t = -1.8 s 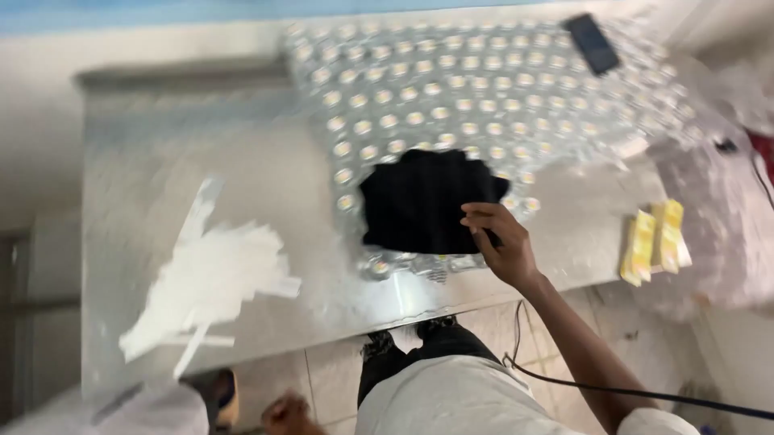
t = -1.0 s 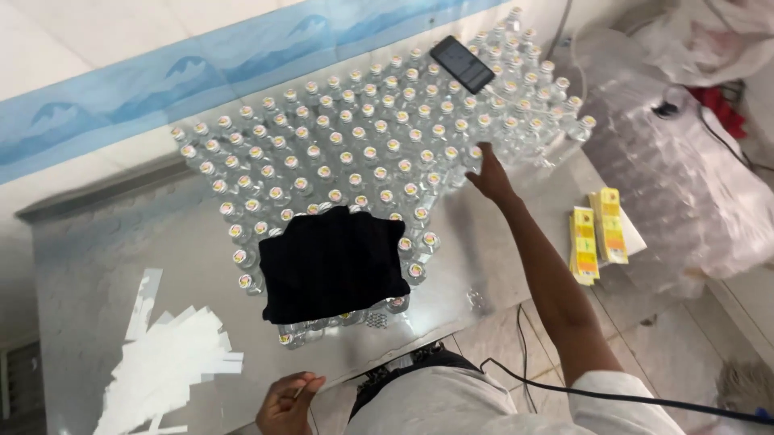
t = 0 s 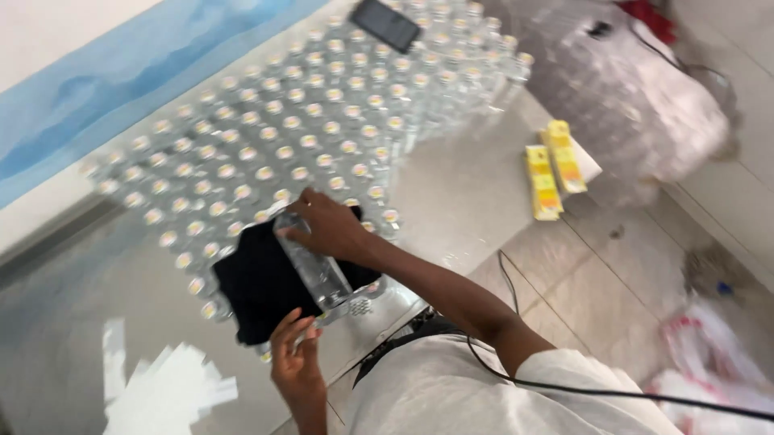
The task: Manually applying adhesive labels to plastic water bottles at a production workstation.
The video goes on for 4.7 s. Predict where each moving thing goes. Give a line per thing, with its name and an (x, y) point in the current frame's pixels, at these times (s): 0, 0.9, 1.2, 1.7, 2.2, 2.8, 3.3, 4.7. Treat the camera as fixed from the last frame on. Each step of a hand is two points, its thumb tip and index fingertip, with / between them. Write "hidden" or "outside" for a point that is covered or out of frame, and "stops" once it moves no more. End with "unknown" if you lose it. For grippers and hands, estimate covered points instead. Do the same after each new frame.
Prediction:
yellow adhesive label: (542, 181) (542, 181) (542, 181) (544, 178) (518, 206) (379, 242) (391, 258) (378, 266)
left hand: (314, 332)/(310, 322) (391, 290)/(392, 285) (394, 286)/(398, 284) (383, 302)/(388, 296) (395, 284)/(400, 273) (371, 248)/(368, 244) (366, 259)/(362, 247) (356, 301)/(346, 272)
right hand: (296, 226)/(300, 212) (556, 219)/(541, 200) (556, 210)/(548, 204) (561, 208)/(559, 199) (555, 182)/(550, 170) (378, 259)/(377, 231) (393, 236)/(389, 233) (358, 290)/(351, 283)

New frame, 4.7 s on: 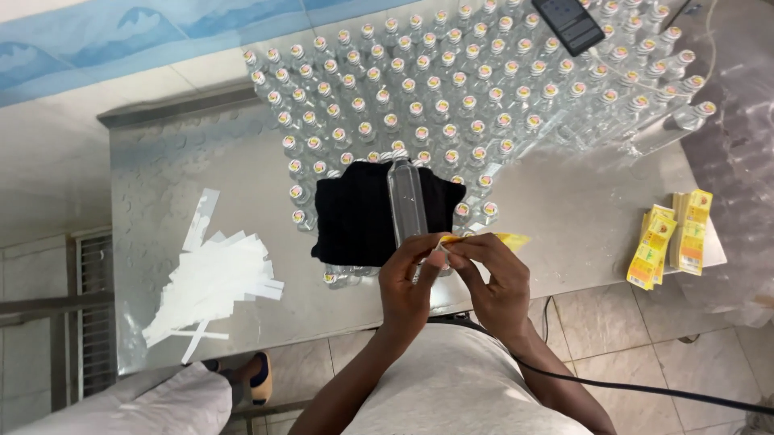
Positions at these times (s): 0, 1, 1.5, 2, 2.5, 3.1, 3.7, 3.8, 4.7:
clear plastic water bottle: (408, 211) (408, 211) (408, 211) (408, 211) (408, 211) (408, 211) (414, 191) (413, 196) (436, 239)
yellow adhesive label: (481, 242) (474, 201) (406, 242) (421, 241) (420, 241) (417, 242) (439, 238) (446, 245) (462, 269)
white label backing strip: (440, 248) (245, 251) hidden hidden hidden hidden hidden hidden hidden
left hand: (447, 262)/(445, 233) (234, 246)/(233, 245) (373, 241)/(376, 234) (396, 244)/(390, 236) (393, 248)/(382, 237) (393, 244)/(388, 240) (375, 232)/(362, 214) (370, 226)/(349, 189) (457, 229)/(423, 193)
right hand: (452, 254)/(449, 244) (527, 230)/(520, 236) (467, 257)/(452, 260) (443, 246)/(438, 242) (433, 246)/(437, 242) (427, 247)/(437, 240) (433, 258)/(446, 214) (435, 270)/(447, 212) (475, 264)/(455, 242)

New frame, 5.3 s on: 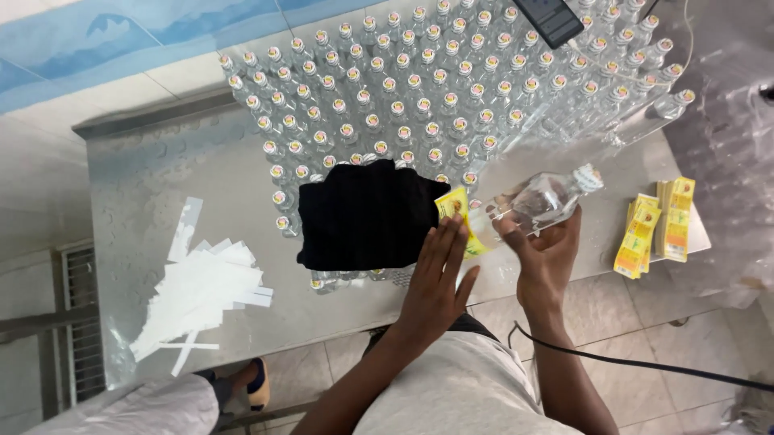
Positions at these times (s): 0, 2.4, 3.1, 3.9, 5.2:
clear plastic water bottle: hidden hidden (489, 134) (423, 207) (410, 212)
yellow adhesive label: (637, 236) (637, 236) (637, 236) (655, 238) (484, 206)
left hand: (481, 266)/(468, 226) (334, 411)/(288, 425) (515, 134)/(518, 108) (417, 129)/(411, 118) (463, 207)/(462, 200)
right hand: (505, 219)/(546, 188) (491, 286)/(489, 267) (610, 277)/(612, 268) (643, 269)/(639, 254) (473, 214)/(490, 185)

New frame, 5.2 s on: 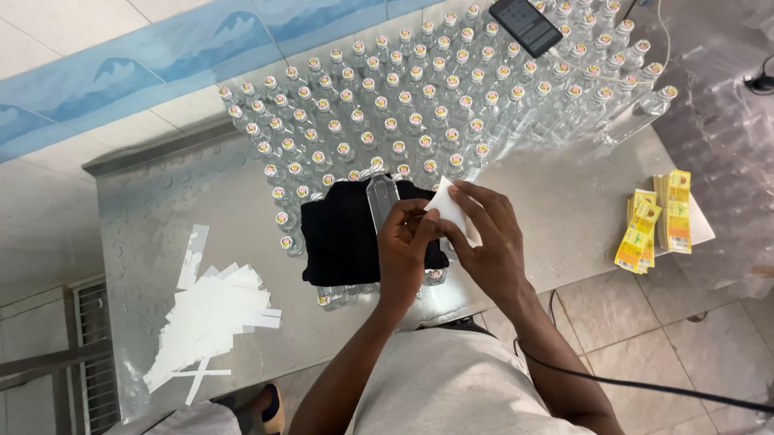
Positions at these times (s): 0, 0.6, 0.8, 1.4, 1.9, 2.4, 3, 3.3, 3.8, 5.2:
yellow adhesive label: (449, 208) (454, 228) (419, 231) (477, 225) (444, 250) (431, 248) (369, 275) (397, 265) (402, 249) (408, 241)
white label backing strip: hidden hidden hidden hidden (413, 263) (230, 287) hidden hidden hidden hidden
left hand: (432, 211)/(432, 205) (418, 228)/(423, 226) (360, 210)/(364, 206) (427, 244)/(427, 233) (401, 258)/(417, 248) (194, 312)/(196, 303) (338, 278)/(351, 259) (366, 262)/(367, 252) (381, 258)/(370, 246) (389, 255)/(383, 251)
right hand: (441, 216)/(452, 188) (483, 216)/(476, 218) (481, 256)/(479, 248) (512, 223)/(513, 224) (424, 270)/(423, 260) (489, 245)/(489, 241) (429, 303)/(410, 315) (467, 274)/(464, 234) (425, 248)/(425, 248) (403, 250)/(439, 228)

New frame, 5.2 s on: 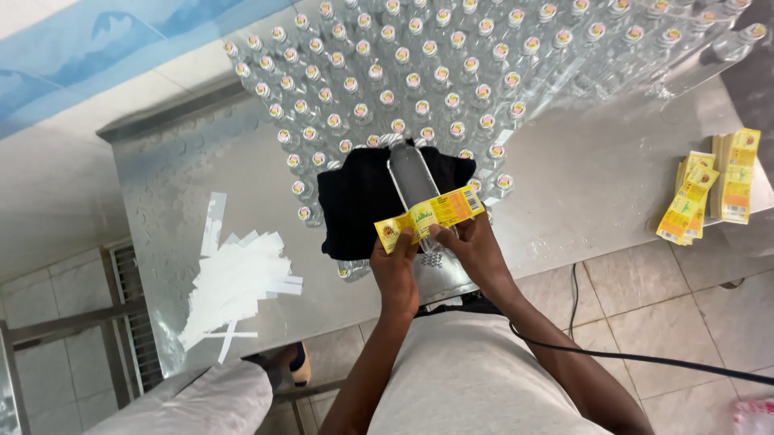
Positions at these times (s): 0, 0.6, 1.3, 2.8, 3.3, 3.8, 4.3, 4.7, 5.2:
clear plastic water bottle: (416, 191) (416, 202) (515, 209) outside outside hidden hidden hidden hidden
clear plastic water bottle: hidden hidden hidden hidden hidden hidden hidden (514, 123) (566, 121)
yellow adhesive label: (429, 216) (462, 206) (552, 237) outside outside hidden hidden hidden hidden
left hand: (409, 229)/(402, 224) (400, 186)/(384, 171) (526, 198)/(486, 165) outside outside outside (495, 216)/(491, 194) (500, 129)/(504, 115) (517, 111)/(508, 97)
right hand: (424, 226)/(463, 200) (471, 232)/(493, 190) (557, 230)/(530, 200) outside (409, 426)/(381, 403) (414, 359)/(404, 333) (659, 239)/(656, 214) (684, 241)/(695, 226) (677, 240)/(665, 227)

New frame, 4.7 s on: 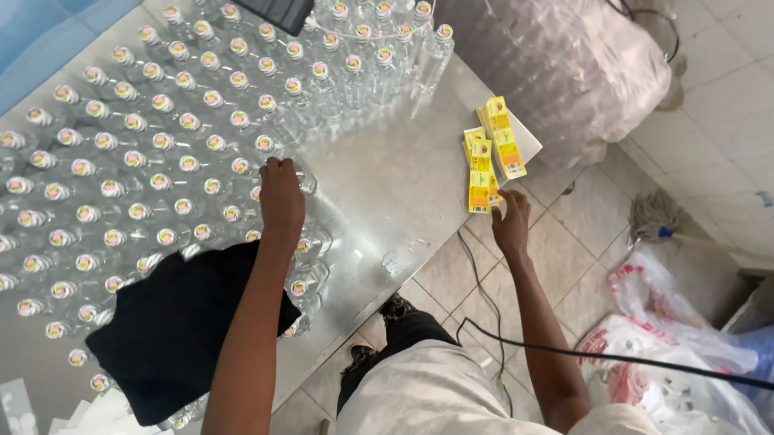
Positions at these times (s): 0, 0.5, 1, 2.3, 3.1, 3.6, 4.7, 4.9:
clear plastic water bottle: (296, 180) (279, 224) (217, 308) (178, 332) stops
yellow adhesive label: (480, 174) (478, 168) (435, 188) (239, 303) (266, 337) (253, 304) (160, 390) (181, 364)
white label backing strip: hidden hidden hidden hidden hidden hidden (134, 426) (141, 411)
left hand: (294, 185)/(290, 171) (222, 231)/(216, 212) (144, 267)/(157, 252) (226, 312)/(222, 298) (219, 321)/(186, 295) (244, 363)/(239, 307) outside/(107, 383) (89, 434)/(119, 372)
right hand: (494, 210)/(496, 194) (491, 210)/(478, 202) (460, 218)/(463, 202) (235, 322)/(229, 298) (255, 317)/(255, 291) (253, 331)/(256, 322) (144, 422)/(127, 414) (179, 394)/(165, 391)

